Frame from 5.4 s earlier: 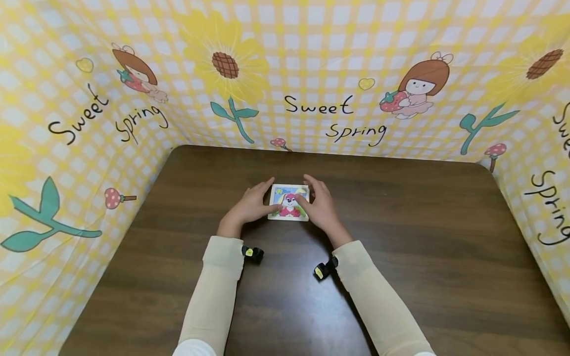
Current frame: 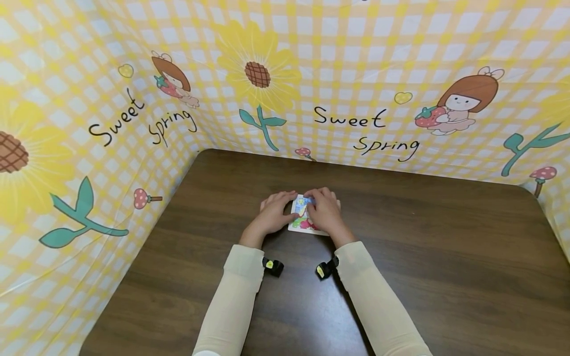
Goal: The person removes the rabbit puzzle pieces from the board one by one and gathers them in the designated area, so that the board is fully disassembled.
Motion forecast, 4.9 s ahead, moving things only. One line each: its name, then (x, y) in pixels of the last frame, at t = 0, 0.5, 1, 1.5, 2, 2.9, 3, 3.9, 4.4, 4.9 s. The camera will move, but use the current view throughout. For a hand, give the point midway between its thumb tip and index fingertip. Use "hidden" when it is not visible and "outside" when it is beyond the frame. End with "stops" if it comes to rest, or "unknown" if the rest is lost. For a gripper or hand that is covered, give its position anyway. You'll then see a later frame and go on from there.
blue and yellow-green corner puzzle piece: (301, 203) (301, 202) (301, 203) (302, 202) (311, 198) (353, 207) stops
right hand: (296, 199) (296, 199) (296, 198) (297, 197) (308, 196) (348, 204) (347, 204) (346, 204) (344, 201) (314, 202)

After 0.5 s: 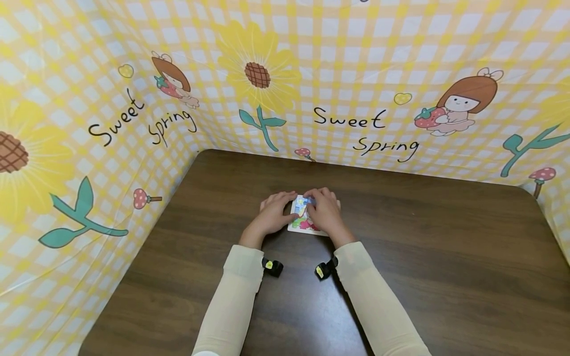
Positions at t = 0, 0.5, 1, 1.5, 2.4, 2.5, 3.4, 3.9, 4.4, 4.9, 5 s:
blue and yellow-green corner puzzle piece: (300, 203) (300, 203) (301, 202) (311, 199) (353, 208) stops
right hand: (295, 200) (295, 198) (297, 198) (307, 196) (347, 204) (346, 204) (346, 205) (343, 201) (314, 202) (305, 203) (305, 203)

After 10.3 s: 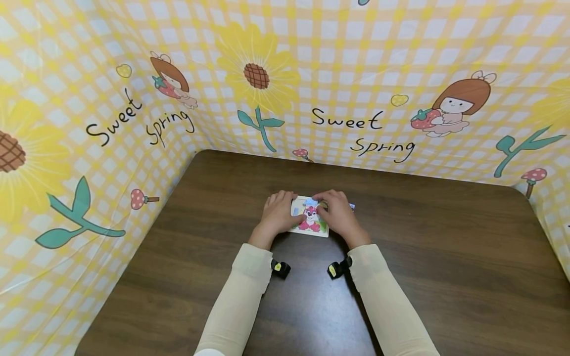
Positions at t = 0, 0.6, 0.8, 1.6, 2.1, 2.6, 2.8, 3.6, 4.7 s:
blue and pink edge puzzle piece: (311, 204) (311, 203) (311, 203) (312, 202) (315, 199) (356, 209) (365, 211) (366, 213) (370, 213)
right hand: (305, 203) (305, 202) (306, 202) (307, 201) (311, 200) (349, 209) (359, 211) (360, 212) (315, 204)

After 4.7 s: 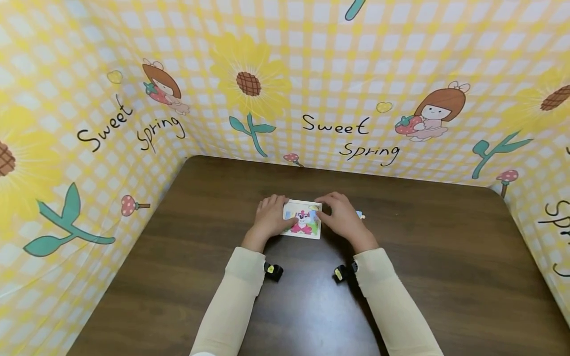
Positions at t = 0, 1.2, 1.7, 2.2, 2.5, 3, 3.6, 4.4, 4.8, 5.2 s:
yellow and blue corner puzzle piece: (314, 209) (315, 209) (315, 209) (316, 210) (315, 209) (315, 210) (317, 209) (327, 210) (364, 207) (378, 215)
right hand: (306, 206) (305, 211) (305, 213) (306, 212) (306, 214) (306, 212) (308, 210) (319, 208) (357, 207) (370, 214)

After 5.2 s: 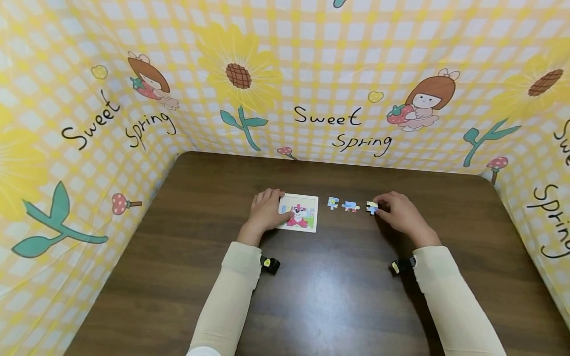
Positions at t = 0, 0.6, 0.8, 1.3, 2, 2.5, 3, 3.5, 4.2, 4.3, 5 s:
right hand: (364, 206) (363, 208) (363, 207) (354, 203) (307, 204) (285, 207) stops

